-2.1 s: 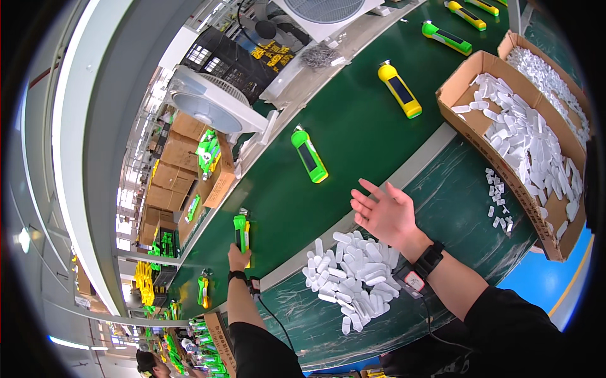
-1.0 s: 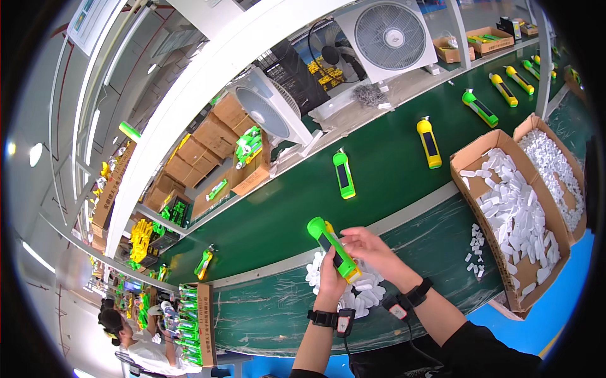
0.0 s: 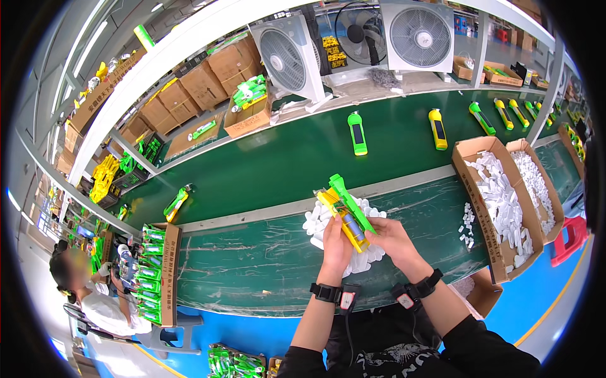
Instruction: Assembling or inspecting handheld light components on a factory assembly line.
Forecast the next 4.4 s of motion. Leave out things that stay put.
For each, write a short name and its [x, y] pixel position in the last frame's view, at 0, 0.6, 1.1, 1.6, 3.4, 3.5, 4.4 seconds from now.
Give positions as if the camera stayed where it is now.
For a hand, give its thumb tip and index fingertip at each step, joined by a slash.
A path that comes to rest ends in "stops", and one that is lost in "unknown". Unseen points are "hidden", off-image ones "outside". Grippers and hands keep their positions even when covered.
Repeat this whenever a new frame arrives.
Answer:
green and yellow flashlight: [347, 214] [329, 234] [334, 244] [335, 243] [357, 240] stops
white oval plastic cover: hidden hidden hidden [385, 225] [339, 237] [338, 238] [347, 246]
left hand: [337, 214]/[348, 206] [335, 236]/[331, 224] [340, 245]/[338, 234] [342, 243]/[340, 233] [343, 235]/[354, 226] [344, 235]/[353, 226] [336, 239]/[356, 228]
right hand: [364, 235]/[362, 220] [396, 224]/[398, 210] [393, 233]/[390, 229] [393, 227]/[393, 222] [370, 260]/[372, 240] stops

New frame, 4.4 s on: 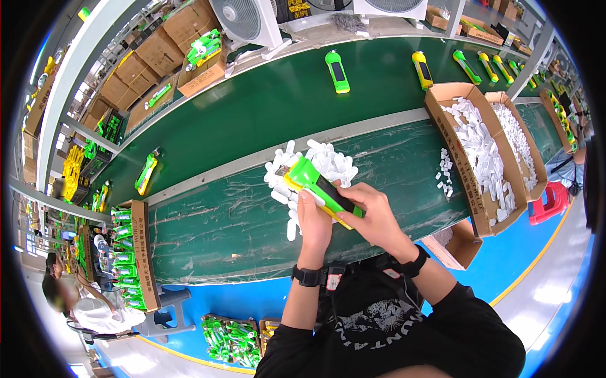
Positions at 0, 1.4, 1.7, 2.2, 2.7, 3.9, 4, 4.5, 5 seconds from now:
green and yellow flashlight: [324, 191] [344, 216] [344, 212] [349, 205] [352, 207] [333, 127] [332, 100] [349, 91] [349, 91]
green and yellow flashlight: [146, 173] [146, 173] [146, 173] [146, 173] [146, 173] [146, 173] [146, 173] [146, 173] [136, 154]
white oval plastic cover: [313, 197] [345, 205] [352, 200] hidden hidden hidden hidden hidden hidden
small white switch button: hidden hidden [431, 171] [354, 200] hidden hidden hidden hidden hidden
left hand: [300, 190]/[321, 176] [349, 213]/[346, 197] [351, 211]/[343, 194] [362, 209]/[347, 185] [352, 206]/[348, 193] [242, 165]/[239, 161] [201, 166]/[191, 164] [157, 182]/[143, 171] [159, 174]/[156, 168]
right hand: [342, 215]/[340, 192] [433, 186]/[440, 177] [431, 177]/[431, 168] [359, 200]/[361, 194] [356, 202]/[358, 177] [342, 153]/[343, 128] [336, 127]/[342, 100] [368, 159]/[368, 110] [396, 182]/[389, 136]

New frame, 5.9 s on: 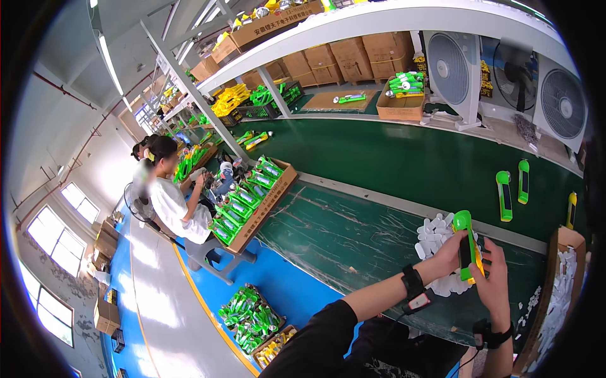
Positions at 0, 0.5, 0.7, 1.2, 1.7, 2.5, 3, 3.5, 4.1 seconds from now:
green and yellow flashlight: [468, 246] [470, 264] [471, 262] [480, 265] [471, 256] [435, 266] [425, 272] [450, 272] [445, 270]
white oval plastic cover: hidden hidden hidden hidden hidden hidden [484, 243] [468, 258] [442, 267]
left hand: [467, 230]/[473, 236] [471, 256]/[474, 255] [469, 254]/[477, 253] [466, 262]/[475, 258] [454, 257]/[465, 247] [428, 276]/[426, 258] [438, 280]/[434, 264] [459, 282]/[455, 263] [461, 276]/[450, 258]
right hand: [474, 270]/[486, 241] [469, 293]/[481, 269] [474, 290]/[485, 270] [491, 288]/[499, 269] [477, 284]/[479, 269] [480, 268]/[479, 256] [487, 250]/[487, 246] [468, 259]/[467, 252] [449, 270]/[453, 271]

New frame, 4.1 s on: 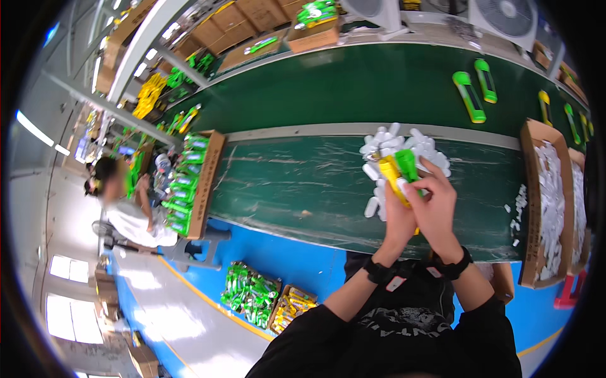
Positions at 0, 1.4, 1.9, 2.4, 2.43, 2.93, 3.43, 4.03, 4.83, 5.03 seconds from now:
green and yellow flashlight: [404, 189] [412, 179] [406, 185] [414, 184] [414, 184] [416, 191] [441, 222] [438, 226] [434, 219] [434, 218]
white oval plastic cover: [402, 186] [399, 174] [390, 179] [400, 183] [399, 182] [402, 186] [432, 216] [430, 219] hidden hidden
small white switch button: hidden hidden hidden hidden hidden hidden hidden hidden [486, 205] [456, 216]
left hand: [429, 191]/[410, 173] [410, 173]/[408, 164] [389, 178]/[407, 172] [394, 179]/[411, 169] [393, 179]/[411, 169] [407, 185]/[417, 176] [444, 228]/[448, 202] [440, 233]/[444, 213] [440, 223]/[435, 208] [440, 225]/[433, 206]
right hand: [411, 188]/[417, 187] [430, 206]/[430, 184] [414, 216]/[424, 189] [421, 217]/[430, 192] [422, 217]/[431, 192] [418, 219]/[431, 201] [462, 197]/[448, 191] [506, 221]/[515, 210] [486, 206]/[486, 203] [459, 217]/[462, 211]

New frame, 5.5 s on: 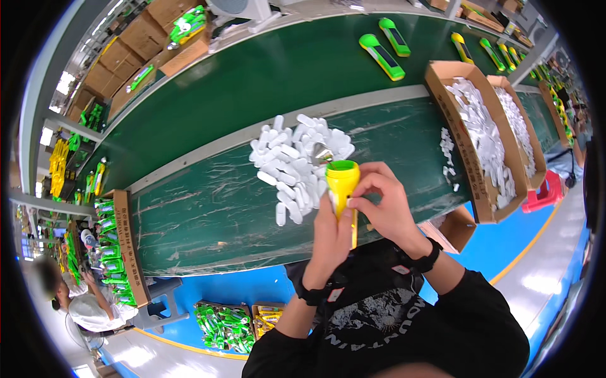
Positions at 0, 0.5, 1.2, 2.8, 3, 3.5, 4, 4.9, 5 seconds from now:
green and yellow flashlight: [344, 202] [347, 212] [290, 172] [300, 64] stops
small white switch button: [348, 198] [319, 181] [281, 159] hidden hidden hidden hidden hidden hidden
left hand: [347, 207]/[337, 185] [351, 208]/[344, 198] [289, 173]/[291, 158] [216, 197]/[201, 175] [220, 193]/[205, 171] [174, 154]/[187, 122] [194, 152]/[210, 126] [219, 132]/[230, 124] [219, 133]/[230, 125]
right hand: [353, 201]/[357, 189] [353, 200]/[348, 176] [409, 89]/[382, 78] [387, 70]/[364, 62] [388, 80]/[369, 75] [385, 85]/[376, 96] [366, 82]/[352, 82] [342, 82]/[332, 85] [342, 83]/[332, 86]

